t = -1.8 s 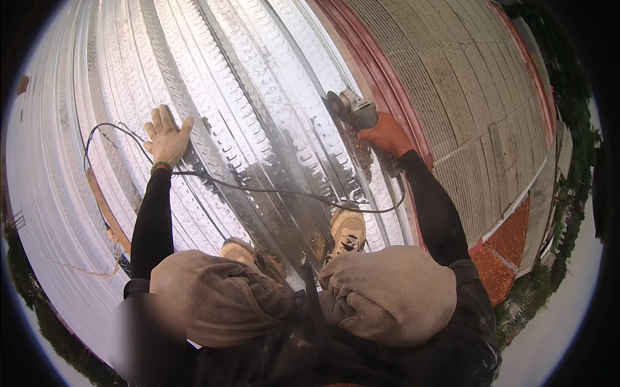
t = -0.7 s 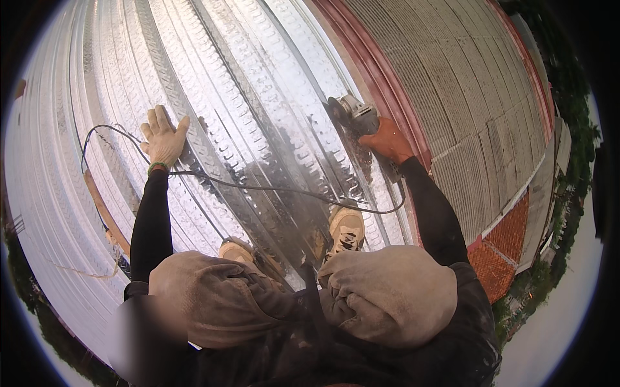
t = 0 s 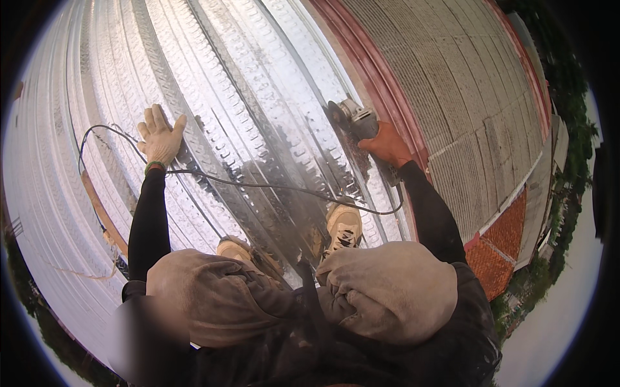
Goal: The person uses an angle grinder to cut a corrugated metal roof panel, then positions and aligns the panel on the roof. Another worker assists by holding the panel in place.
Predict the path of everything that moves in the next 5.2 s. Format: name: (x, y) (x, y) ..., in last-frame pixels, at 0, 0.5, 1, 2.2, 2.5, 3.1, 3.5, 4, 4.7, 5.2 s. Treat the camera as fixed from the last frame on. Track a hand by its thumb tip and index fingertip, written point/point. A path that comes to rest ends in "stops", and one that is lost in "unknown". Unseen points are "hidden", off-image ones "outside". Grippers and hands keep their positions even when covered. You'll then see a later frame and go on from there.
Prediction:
corded gray angle grinder: (363, 125) (366, 130) (368, 135) (374, 150) (376, 149) (378, 156) (380, 162) stops
right hand: (363, 144)/(370, 135) (364, 149)/(370, 140) (366, 153)/(373, 144) (370, 169)/(378, 159) (372, 167)/(380, 156) (375, 174)/(382, 163) (377, 179)/(383, 169) stops

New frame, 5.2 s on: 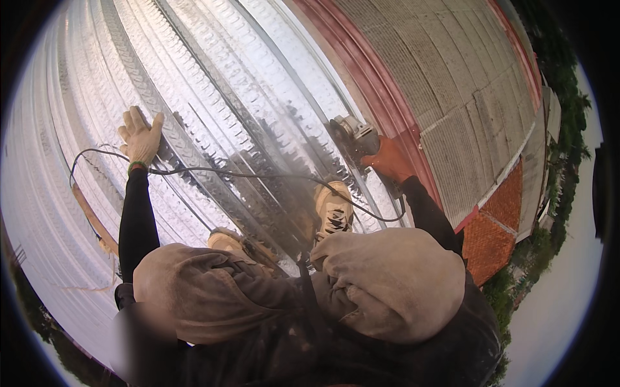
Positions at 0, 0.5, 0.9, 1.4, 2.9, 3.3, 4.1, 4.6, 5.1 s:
corded gray angle grinder: (366, 142) (371, 148) (374, 155) (379, 162) (377, 162) (380, 166) (384, 173) (386, 177) (389, 183)
right hand: (365, 160)/(372, 148) (370, 165)/(376, 153) (372, 172)/(377, 159) (376, 178)/(383, 165) (377, 180)/(384, 166) (377, 184)/(384, 170) (382, 191)/(390, 176) (383, 194)/(391, 181) (388, 201)/(397, 186)

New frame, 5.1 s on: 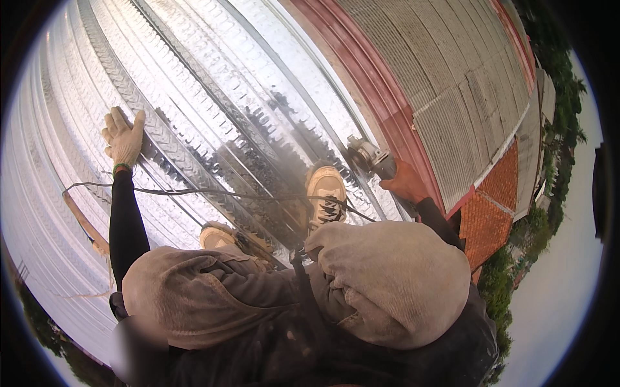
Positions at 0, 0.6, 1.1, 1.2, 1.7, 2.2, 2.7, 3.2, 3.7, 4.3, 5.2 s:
corded gray angle grinder: (383, 165) (396, 146) (413, 201) (412, 205) (413, 209) (412, 204) (408, 195) (439, 232) (416, 217) (397, 170) (385, 160)
right hand: (382, 183)/(391, 168) (387, 155)/(389, 146) (404, 201)/(405, 199) (404, 206)/(404, 204) (404, 210)/(404, 209) (405, 206)/(406, 204) (399, 203)/(401, 199) (428, 231)/(429, 229) (405, 222)/(410, 213) (392, 183)/(391, 169) (380, 181)/(382, 165)

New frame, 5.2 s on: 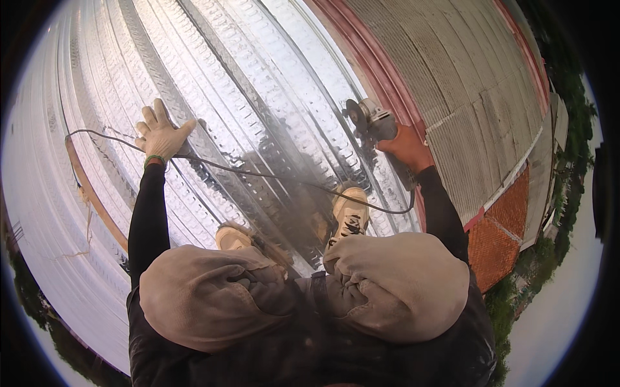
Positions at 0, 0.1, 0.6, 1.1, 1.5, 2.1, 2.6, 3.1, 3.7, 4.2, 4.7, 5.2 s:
corded gray angle grinder: (383, 127) (380, 123) (372, 118) (371, 118) (372, 118) (373, 123) (376, 129) (379, 135) (382, 143) (385, 150) stops
right hand: (377, 147)/(380, 135) (378, 144)/(381, 132) (373, 139)/(374, 128) (372, 139)/(373, 127) (372, 139)/(376, 127) (373, 143)/(378, 131) (375, 148)/(381, 137) (378, 154)/(384, 141) (381, 162)/(385, 149) (383, 169)/(387, 156) stops

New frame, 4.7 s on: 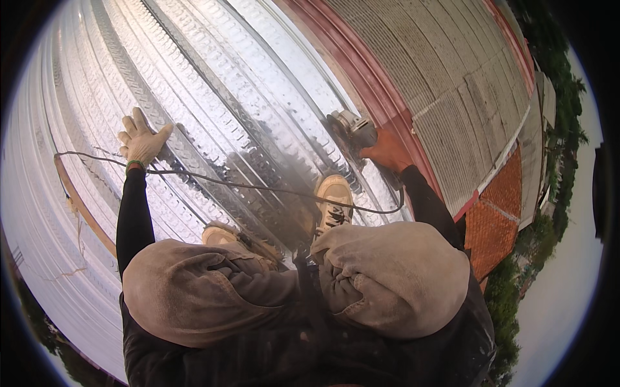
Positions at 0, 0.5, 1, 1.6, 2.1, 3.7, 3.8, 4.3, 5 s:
corded gray angle grinder: (363, 134) (364, 136) (369, 142) (373, 147) (377, 156) (378, 165) (378, 164) (382, 167) (384, 171)
right hand: (363, 153)/(369, 140) (364, 154)/(369, 140) (368, 160)/(374, 147) (372, 165)/(378, 152) (375, 173)/(382, 160) (377, 181)/(384, 167) (377, 182)/(385, 167) (381, 184)/(389, 169) (382, 188)/(390, 171)

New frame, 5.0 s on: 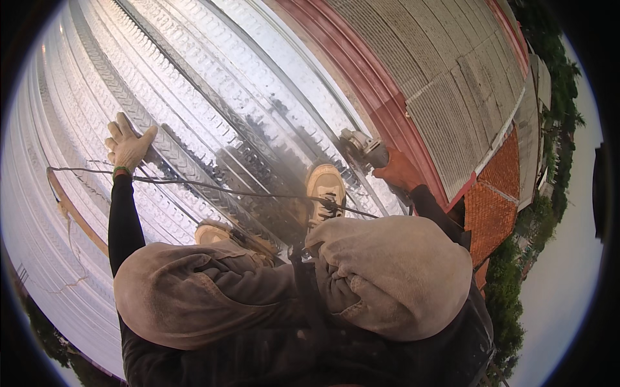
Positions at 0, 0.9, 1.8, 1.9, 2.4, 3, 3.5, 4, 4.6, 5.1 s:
corded gray angle grinder: (377, 156) (383, 164) (339, 113) (335, 117) (336, 119) (341, 127) (271, 112) (215, 141) (134, 177) (134, 186)
right hand: (376, 174)/(383, 155) (383, 182)/(391, 165) (331, 100)/(326, 106) (328, 102)/(324, 107) (327, 103)/(323, 107) (338, 118)/(328, 123) (260, 116)/(261, 118) (229, 138)/(239, 128) (335, 109)/(346, 100) (310, 91)/(314, 87)

